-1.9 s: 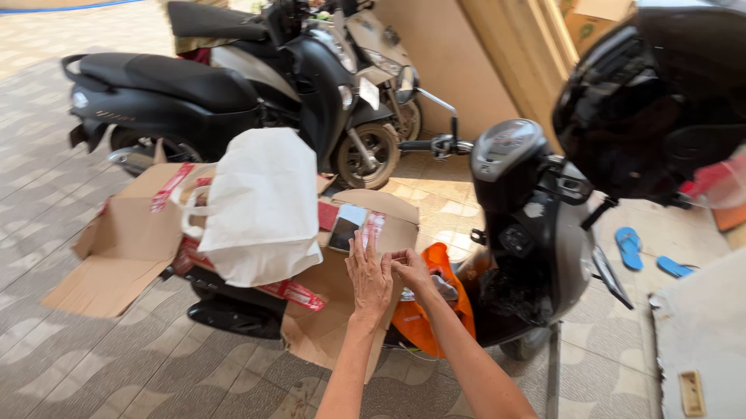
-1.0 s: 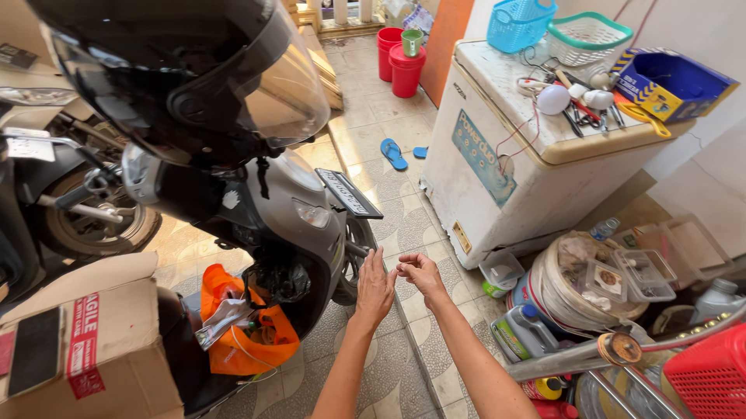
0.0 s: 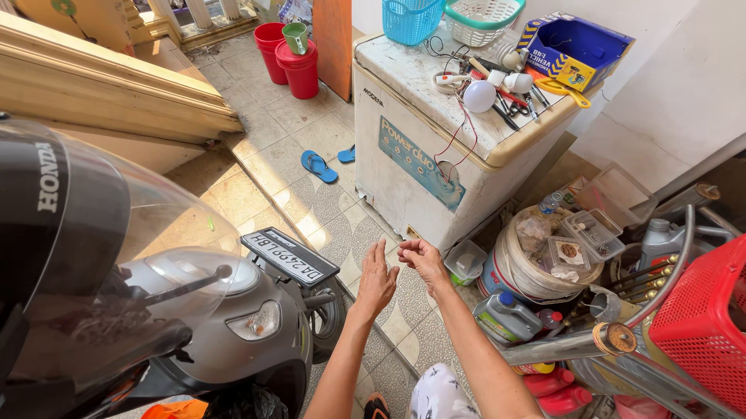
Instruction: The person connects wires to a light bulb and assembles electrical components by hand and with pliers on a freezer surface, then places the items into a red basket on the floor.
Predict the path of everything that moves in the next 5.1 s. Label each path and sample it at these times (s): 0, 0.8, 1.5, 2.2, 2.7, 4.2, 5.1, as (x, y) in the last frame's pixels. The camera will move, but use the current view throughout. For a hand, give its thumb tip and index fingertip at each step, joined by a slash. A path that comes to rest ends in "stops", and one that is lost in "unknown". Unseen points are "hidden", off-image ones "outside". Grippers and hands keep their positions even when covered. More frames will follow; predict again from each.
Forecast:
left hand: (397, 268)/(381, 240) (381, 206)/(363, 187) (319, 178)/(296, 170) (252, 154)/(227, 150) (213, 124)/(188, 121) (83, 128)/(61, 116) (117, 94)/(122, 80)
right hand: (405, 250)/(403, 246) (389, 188)/(386, 186) (336, 152)/(333, 152) (272, 123)/(270, 126) (236, 106)/(235, 110) (161, 117)/(160, 118) (180, 113)/(182, 115)

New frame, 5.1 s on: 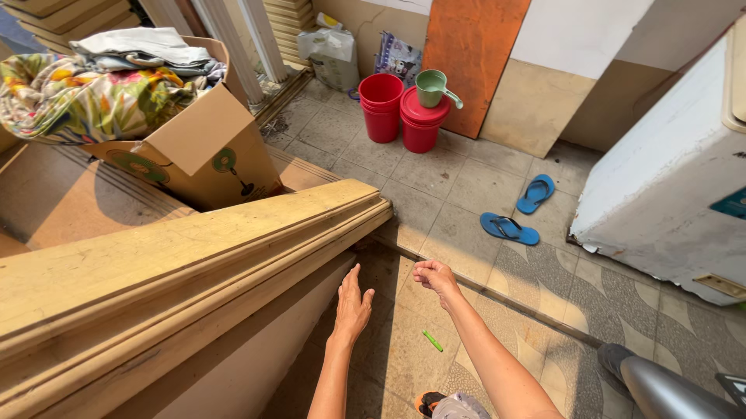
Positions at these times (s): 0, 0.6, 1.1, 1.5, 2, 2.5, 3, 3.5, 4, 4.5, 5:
green pen-shaped tool: (432, 341) (432, 341) (432, 341) (432, 341) (427, 350) (478, 340) (573, 281) (655, 237) (709, 179) outside (743, 69)
left hand: (370, 291)/(356, 266) (405, 337)/(399, 314) (412, 353)/(408, 337) (413, 354)/(410, 339) (413, 356)/(410, 345) (455, 340)/(453, 333) (567, 277)/(563, 261) (634, 251)/(636, 242) (682, 188)/(692, 182) (745, 86)/outside (715, 65)/(723, 57)
right hand: (420, 268)/(417, 267) (454, 335)/(455, 332) (437, 361)/(438, 354) (430, 368)/(433, 354) (434, 364)/(430, 362) (488, 349)/(490, 347) (556, 301)/(554, 293) (623, 259)/(614, 259) (685, 207)/(684, 205) outside (726, 87)/(733, 90)

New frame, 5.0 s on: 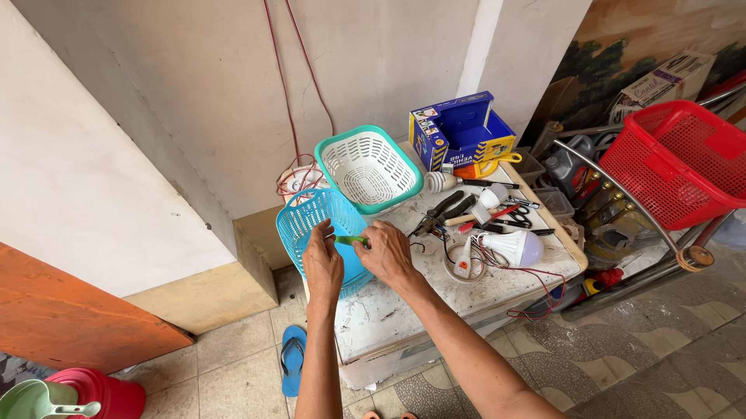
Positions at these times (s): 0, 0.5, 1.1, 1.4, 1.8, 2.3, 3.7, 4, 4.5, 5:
green pen-shaped tool: (349, 240) (371, 195) (368, 207) stops
large white LED bulb with red and black wires: (514, 247) (514, 247) (514, 247) (514, 247) (502, 250) (549, 160) (452, 164) (450, 167) (474, 170) (464, 155)
left hand: (325, 238)/(327, 222) (325, 223)/(328, 205) (364, 217)/(368, 195) (420, 220)/(426, 206) (463, 221)/(471, 212) (526, 189)/(509, 165) (450, 194)/(445, 174) (455, 200)/(451, 192) (479, 203)/(479, 190) (477, 185)/(473, 176)
right hand: (356, 244)/(365, 241) (382, 203)/(391, 203) (400, 223)/(395, 216) (461, 236)/(465, 224) (503, 279)/(503, 244) (528, 186)/(526, 137) (466, 175)/(473, 163) (469, 172)/(476, 167) (494, 161)/(507, 145) (495, 181)/(491, 165)

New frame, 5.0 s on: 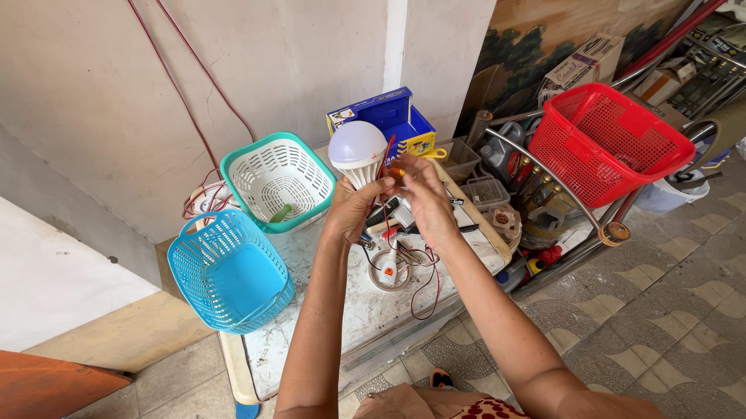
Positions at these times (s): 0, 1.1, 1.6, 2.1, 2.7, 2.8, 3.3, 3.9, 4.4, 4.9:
large white LED bulb with red and black wires: (358, 155) (373, 183) (374, 191) (359, 185) (357, 176) (340, 163) (286, 146) (349, 178) (352, 180) (328, 179)
left hand: (390, 181)/(386, 171) (397, 216)/(390, 203) (400, 225)/(395, 213) (388, 215)/(381, 206) (394, 200)/(388, 184) (381, 182)/(374, 173) (337, 164)/(333, 153) (385, 203)/(384, 187) (386, 205)/(381, 187) (371, 192)/(366, 185)
right hand: (407, 175)/(403, 158) (404, 192)/(410, 182) (397, 206)/(403, 199) (410, 190)/(409, 182) (400, 186)/(402, 168) (390, 209)/(387, 189) (405, 205)/(399, 205) (392, 172)/(385, 178) (396, 170)/(395, 168) (381, 193)/(382, 183)

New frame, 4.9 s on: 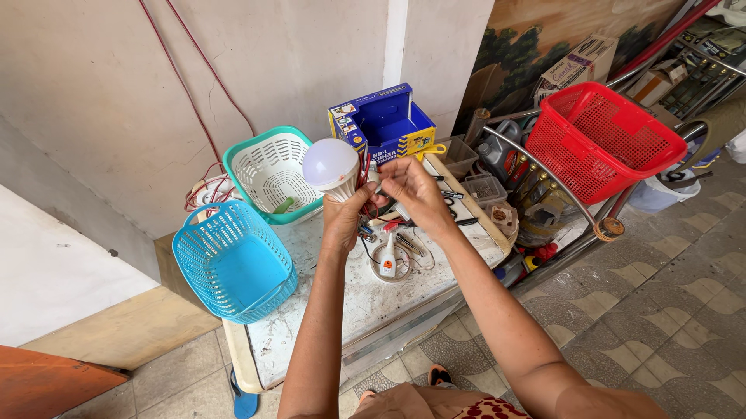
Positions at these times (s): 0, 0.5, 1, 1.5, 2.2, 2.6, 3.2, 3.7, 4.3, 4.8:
large white LED bulb with red and black wires: (332, 170) (305, 169) (343, 174) (328, 172) (328, 174) (284, 161) (241, 142) (303, 154) (307, 158) (336, 174)
left hand: (374, 183)/(369, 177) (346, 184)/(338, 188) (382, 198)/(378, 184) (364, 199)/(356, 180) (368, 197)/(364, 189) (334, 175)/(330, 178) (302, 157)/(292, 160) (348, 181)/(341, 170) (349, 184)/(344, 174) (360, 206)/(353, 202)
right hand: (384, 184)/(385, 174) (388, 222)/(382, 216) (377, 181)/(383, 176) (386, 178)/(386, 170) (373, 169)/(372, 166) (350, 236)/(344, 213) (353, 200)/(342, 195) (363, 162)/(365, 159) (372, 161)/(374, 152) (375, 190)/(366, 186)

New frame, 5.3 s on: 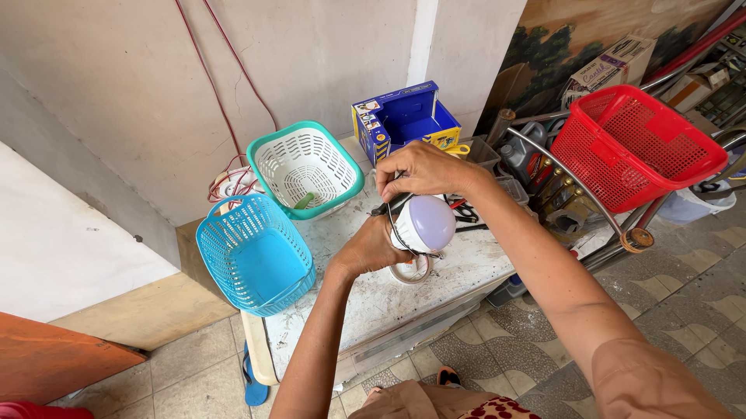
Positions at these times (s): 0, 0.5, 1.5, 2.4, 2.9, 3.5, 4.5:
large white LED bulb with red and black wires: (422, 225) (363, 188) (422, 228) (355, 198) (370, 202) (382, 201) (382, 182)
left hand: (416, 261)/(415, 231) (384, 224)/(378, 216) (402, 253)/(396, 231) (376, 231)/(374, 223) (383, 233)/(370, 216) (399, 228)/(375, 201) (382, 226)/(361, 185)
right hand: (387, 196)/(388, 191) (399, 207)/(394, 204) (387, 215)/(393, 205) (410, 237)/(397, 240) (403, 222)/(396, 218) (389, 210)/(407, 194) (408, 191)/(417, 167)

